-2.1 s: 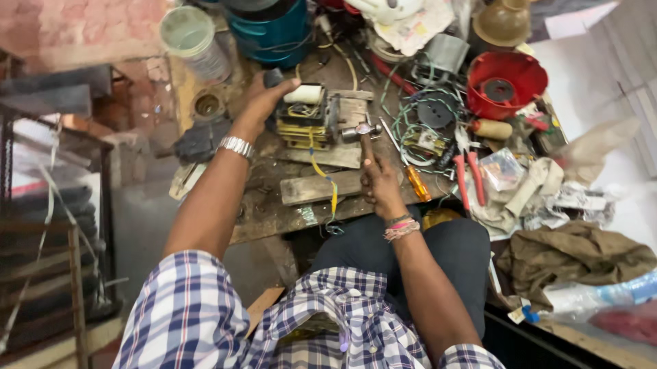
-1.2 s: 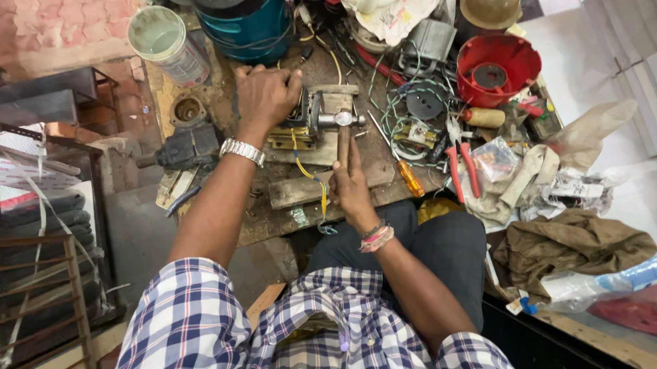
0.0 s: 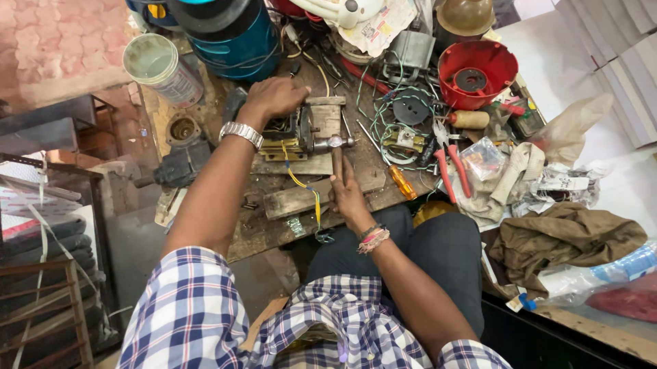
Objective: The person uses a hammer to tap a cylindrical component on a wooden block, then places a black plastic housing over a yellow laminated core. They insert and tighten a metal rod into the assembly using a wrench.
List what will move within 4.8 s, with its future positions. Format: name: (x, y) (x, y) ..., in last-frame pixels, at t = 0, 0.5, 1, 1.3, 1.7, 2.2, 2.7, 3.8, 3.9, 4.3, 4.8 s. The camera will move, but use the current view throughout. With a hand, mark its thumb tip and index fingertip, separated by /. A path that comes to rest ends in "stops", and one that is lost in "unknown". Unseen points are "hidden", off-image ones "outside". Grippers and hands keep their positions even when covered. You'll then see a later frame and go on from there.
ball-peen hammer with wooden handle: (337, 159) (354, 133) (358, 111) (338, 111) (339, 117) (381, 152) (357, 165) (361, 154) (360, 155) (334, 162) (350, 154)
yellow electric motor with white capacitor: (283, 133) (284, 135) (286, 136) (286, 137) (287, 136) (284, 134) (268, 138) (262, 145) (264, 147) (266, 155) (267, 153)
left hand: (308, 90)/(298, 97) (315, 125)/(306, 80) (311, 131)/(296, 62) (312, 128)/(296, 60) (309, 130)/(296, 62) (293, 100)/(284, 101) (287, 131)/(279, 119) (293, 166)/(273, 150) (297, 172)/(275, 160) (298, 179)/(277, 171) (298, 177)/(277, 166)
right hand: (331, 178)/(345, 158) (346, 152)/(359, 133) (354, 128)/(368, 110) (344, 128)/(353, 111) (338, 134)/(345, 117) (378, 171)/(387, 149) (351, 190)/(364, 166) (347, 180)/(370, 159) (350, 178)/(364, 158) (331, 187)/(339, 164) (334, 186)/(359, 154)

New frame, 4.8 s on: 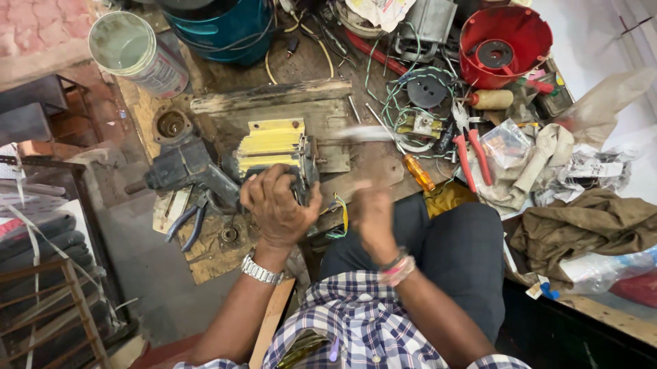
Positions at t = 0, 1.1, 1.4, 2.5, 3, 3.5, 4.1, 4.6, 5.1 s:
ball-peen hammer with wooden handle: (369, 152) (389, 173) (386, 171) (382, 167) stops
yellow electric motor with white capacitor: (275, 156) (287, 132) (284, 133) (291, 136) (296, 128) (284, 126) (284, 126) (284, 126) (280, 131)
left hand: (313, 182)/(291, 175) (304, 89)/(287, 79) (303, 91)/(288, 84) (311, 92)/(288, 84) (297, 76)/(285, 69) (260, 69)/(266, 61) (247, 74)/(252, 53) (325, 113)/(295, 68) (310, 108)/(294, 82)
right hand: (354, 190)/(379, 151) (397, 200)/(402, 172) (393, 192)/(396, 172) (363, 198)/(359, 189) (405, 186)/(404, 173) (410, 179)/(410, 167) (402, 180)/(403, 169) (400, 182)/(400, 170) (396, 181)/(395, 169)

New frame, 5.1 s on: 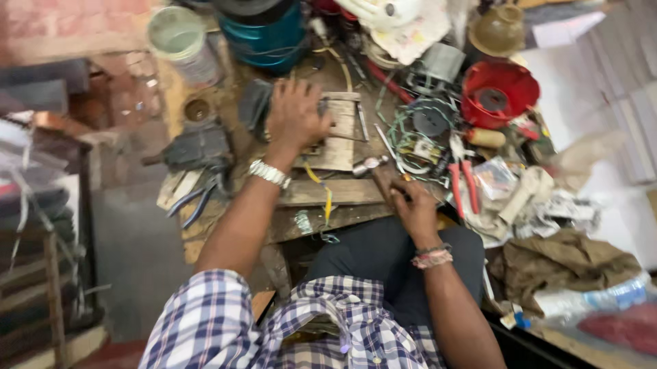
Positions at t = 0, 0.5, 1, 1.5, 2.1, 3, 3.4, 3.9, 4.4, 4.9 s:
ball-peen hammer with wooden handle: (380, 178) (380, 178) (380, 178) (380, 178) (380, 178) (381, 178) (383, 168) (356, 151) (357, 139) (383, 141)
yellow electric motor with white capacitor: (298, 128) (310, 124) (310, 126) (312, 127) (312, 126) (306, 126) stops
left hand: (329, 112)/(319, 88) (331, 106)/(318, 89) (330, 107)/(317, 91) (327, 108)/(316, 93) (320, 112)/(312, 98) (326, 125)/(324, 79) (327, 115)/(316, 64) (328, 109)/(317, 68) (327, 111)/(315, 63) (325, 108)/(313, 61)
right hand: (393, 192)/(394, 182) (394, 190)/(394, 181) (408, 183)/(415, 167) (456, 174)/(471, 166) (464, 211)/(488, 193) (384, 192)/(396, 179) (382, 184)/(398, 163) (355, 162)/(353, 153) (357, 150)/(362, 136) (370, 146)/(380, 137)

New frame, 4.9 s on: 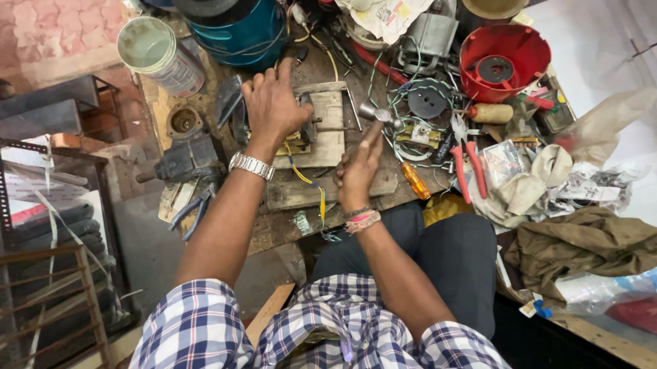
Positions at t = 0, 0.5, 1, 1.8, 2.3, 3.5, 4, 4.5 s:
ball-peen hammer with wooden handle: (374, 132) (359, 126) (366, 117) (331, 134) (352, 135) (396, 140) (379, 154) (374, 148)
left hand: (306, 106)/(286, 57) (306, 99)/(285, 58) (285, 79)/(274, 52) (295, 80)/(278, 62) (303, 109)/(285, 62) (301, 105)/(280, 65) (300, 105)/(280, 67) (298, 106)/(279, 71)
right hand: (360, 139)/(372, 128) (357, 137)/(365, 120) (361, 143)/(369, 124) (331, 156)/(338, 133) (346, 146)/(358, 131) (379, 158)/(391, 145) (368, 168)/(380, 153) (367, 161)/(376, 146)

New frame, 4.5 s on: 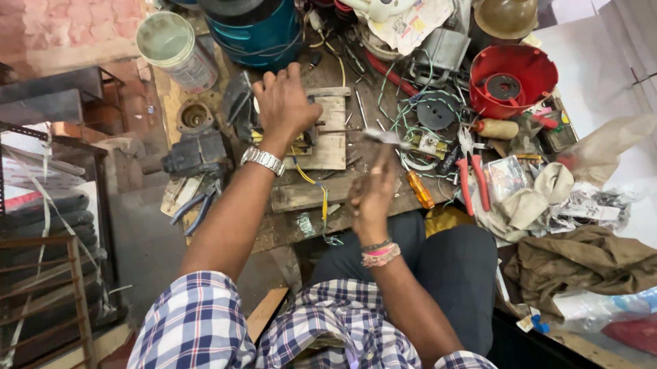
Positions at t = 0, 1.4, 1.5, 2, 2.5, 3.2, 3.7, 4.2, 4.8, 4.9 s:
ball-peen hammer with wooden handle: (384, 155) (338, 160) (342, 162) (416, 181) (410, 172) (351, 127) (350, 120) (346, 121) (409, 177) (405, 175)
left hand: (312, 109)/(296, 73) (310, 109)/(292, 76) (308, 108)/(293, 76) (297, 93)/(290, 69) (320, 119)/(303, 96) (318, 133)/(305, 77) (316, 132)/(303, 80) (313, 131)/(301, 83) (318, 127)/(300, 95) (321, 116)/(303, 92)
right hand: (376, 166)/(385, 153) (334, 177)/(340, 158) (342, 177)/(347, 158) (407, 202)/(416, 176) (398, 181)/(408, 165) (353, 136)/(353, 123) (358, 130)/(358, 117) (348, 136)/(348, 121) (410, 189)/(416, 171) (407, 190)/(414, 176)

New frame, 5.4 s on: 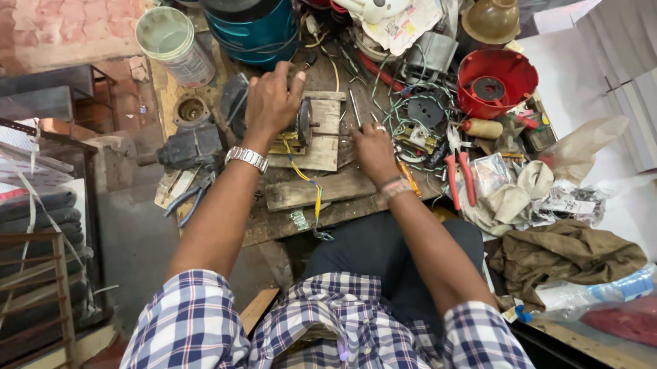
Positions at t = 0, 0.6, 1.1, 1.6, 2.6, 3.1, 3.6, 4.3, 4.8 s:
black plastic housing cover: (234, 99) (234, 99) (234, 99) (236, 94) (238, 85) stops
long wooden block: (325, 189) (325, 189) (325, 189) (325, 189) (325, 189) (325, 189) (325, 189) (332, 204) (329, 201)
left hand: (301, 74)/(291, 68) (304, 77)/(290, 78) (275, 73)/(272, 52) (265, 85)/(253, 44) (226, 110)/(231, 103) (229, 109)/(237, 103) (224, 116)/(213, 103) (303, 221)/(302, 196) (289, 210)/(286, 197)
right hand: (354, 142)/(353, 134) (400, 135)/(405, 131) (384, 177)/(373, 171) (464, 355)/(465, 355) (413, 203)/(414, 190) (408, 204)/(407, 191) (379, 216)/(379, 192) (366, 208)/(355, 194) (378, 198)/(383, 180)

